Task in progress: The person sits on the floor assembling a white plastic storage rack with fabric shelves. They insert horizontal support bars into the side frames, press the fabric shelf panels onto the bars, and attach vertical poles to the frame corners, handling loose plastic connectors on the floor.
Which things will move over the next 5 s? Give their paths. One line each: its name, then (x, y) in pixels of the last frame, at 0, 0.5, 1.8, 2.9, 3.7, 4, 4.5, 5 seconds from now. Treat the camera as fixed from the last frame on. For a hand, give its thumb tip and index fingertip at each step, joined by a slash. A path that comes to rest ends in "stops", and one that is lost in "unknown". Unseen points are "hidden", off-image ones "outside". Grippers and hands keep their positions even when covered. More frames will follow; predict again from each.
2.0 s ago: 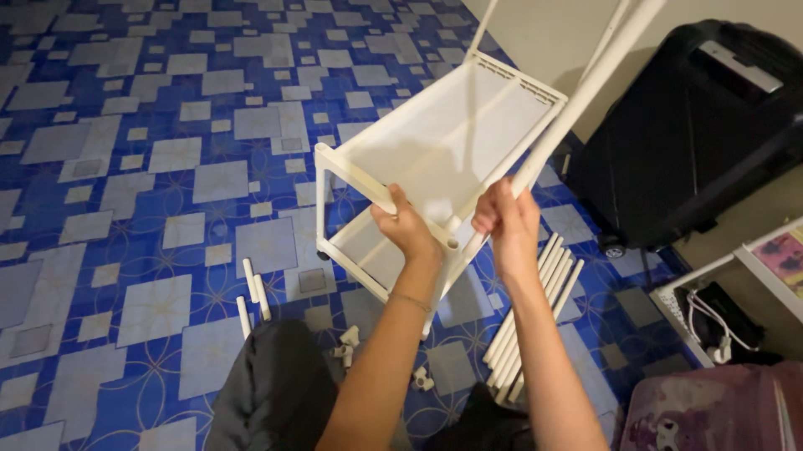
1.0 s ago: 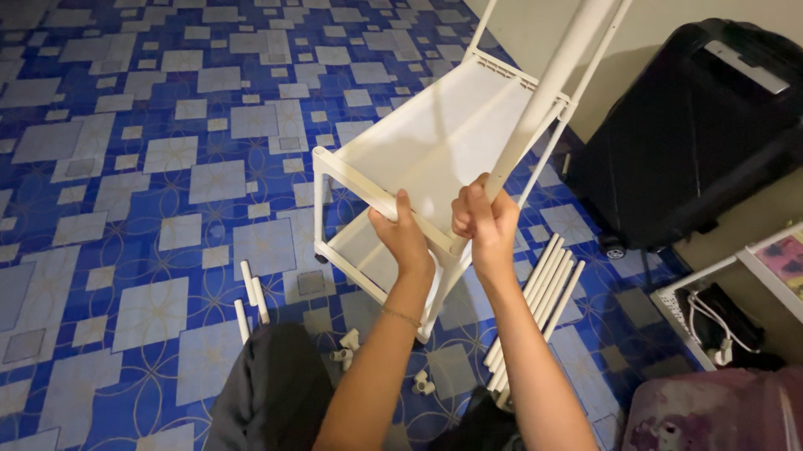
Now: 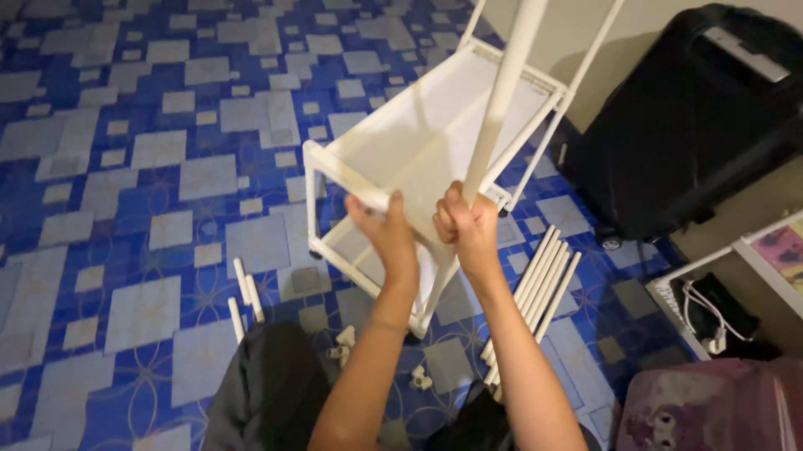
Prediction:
long white pole: (502, 94) (516, 68) (679, 101) stops
long white pole: (518, 291) (518, 291) (518, 291) (518, 291) (532, 280) (551, 229) (606, 117) (625, 102)
left hand: (395, 190)/(355, 188) (534, 139)/(542, 154) (502, 219)/(479, 173) (485, 354)/(475, 331) (479, 368)/(479, 353) (450, 336)/(450, 311) (363, 206)/(349, 168) (391, 213)/(368, 181)
right hand: (452, 191)/(458, 219) (446, 199)/(463, 212) (477, 248)/(518, 220) (492, 362)/(498, 342) (492, 337)/(500, 327) (484, 307)/(484, 303) (455, 282)/(455, 278) (489, 264)/(491, 258)

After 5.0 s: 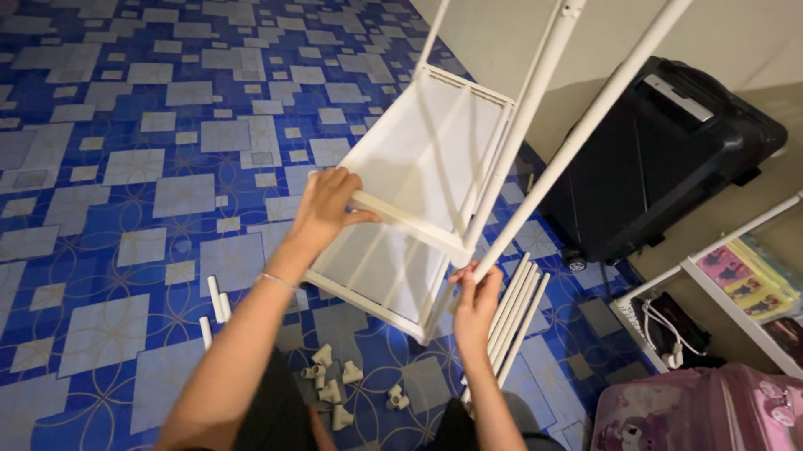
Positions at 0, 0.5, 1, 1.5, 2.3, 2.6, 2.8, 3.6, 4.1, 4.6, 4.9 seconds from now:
white plastic rack with fabric shelves: (414, 198) (428, 189) (429, 179) (429, 180) (429, 180) (430, 185) (430, 182) (437, 173) (437, 170) (447, 180) (445, 175)
long white pole: (529, 106) (529, 106) (529, 106) (529, 106) (529, 106) (529, 106) (529, 106) (529, 106) (529, 106) (633, 110) (626, 115)
long white pole: (583, 129) (575, 127) (522, 104) (475, 103) (455, 106) (457, 102) (467, 84) (474, 81) (469, 62) (459, 84) (449, 79)
left hand: (378, 223)/(357, 194) (446, 241)/(416, 217) (405, 239)/(387, 195) (401, 244)/(390, 228) (400, 245)/(386, 234) (401, 243)/(388, 235) (400, 242)/(389, 232) (398, 239)/(389, 230) (411, 220)/(393, 178) (457, 141)/(428, 168) (451, 138)/(431, 170)
right hand: (468, 272)/(470, 267) (482, 244)/(495, 226) (474, 155)/(476, 151) (425, 145)/(425, 152) (409, 150)/(411, 177) (407, 153)/(414, 182) (403, 155)/(415, 161) (433, 102)/(446, 134) (437, 172)/(468, 136) (573, 162)/(567, 173) (565, 162)/(563, 193)

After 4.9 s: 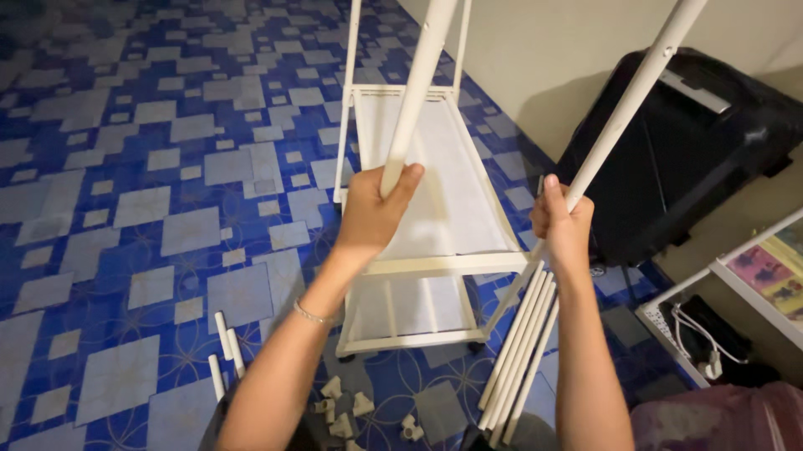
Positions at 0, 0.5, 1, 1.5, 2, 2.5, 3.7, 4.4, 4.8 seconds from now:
white plastic rack with fabric shelves: (420, 207) (424, 209) (420, 214) (418, 214) (413, 211) (413, 216) (381, 227) stops
long white pole: (615, 125) (623, 124) (612, 132) (614, 141) (593, 145) (578, 165) (482, 237) stops
long white pole: (412, 106) (410, 109) (410, 121) (403, 134) (386, 128) (353, 165) (282, 197) stops
left hand: (419, 170)/(402, 205) (418, 167)/(400, 201) (415, 193)/(394, 225) (390, 190)/(392, 196) (378, 215)/(373, 221) (354, 217)/(355, 219) (237, 360)/(208, 342) (228, 342)/(214, 321) (234, 337)/(234, 317)
right hand: (552, 181)/(553, 214) (556, 179)/(548, 210) (538, 194)/(547, 222) (544, 190)/(539, 221) (532, 198)/(528, 226) (531, 208)/(525, 215) (386, 353)/(405, 328) (346, 373)/(353, 339) (345, 375)/(352, 342)

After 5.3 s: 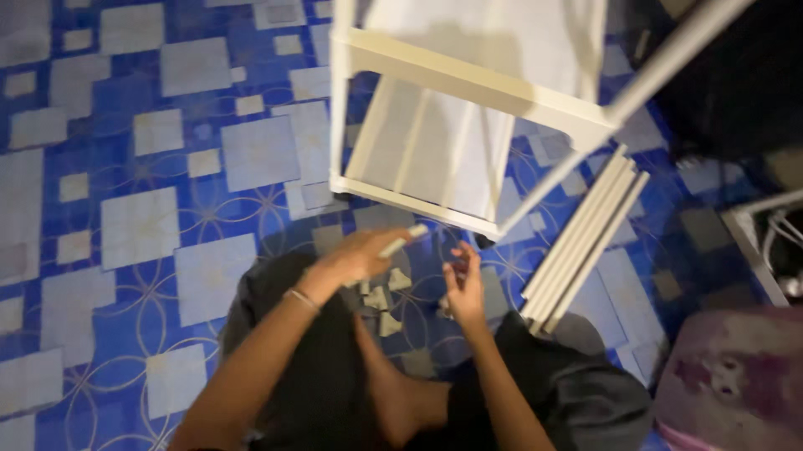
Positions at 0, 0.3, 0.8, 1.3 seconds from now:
bunch of short white tubes: (383, 254) (487, 294) (491, 290) (493, 286)
left hand: (387, 264)/(406, 241) (495, 295)/(499, 265) (490, 264)/(485, 259) (439, 262)/(445, 246)
right hand: (447, 266)/(461, 243) (507, 277)/(503, 271) (516, 284)/(521, 278) (496, 289)/(509, 273)

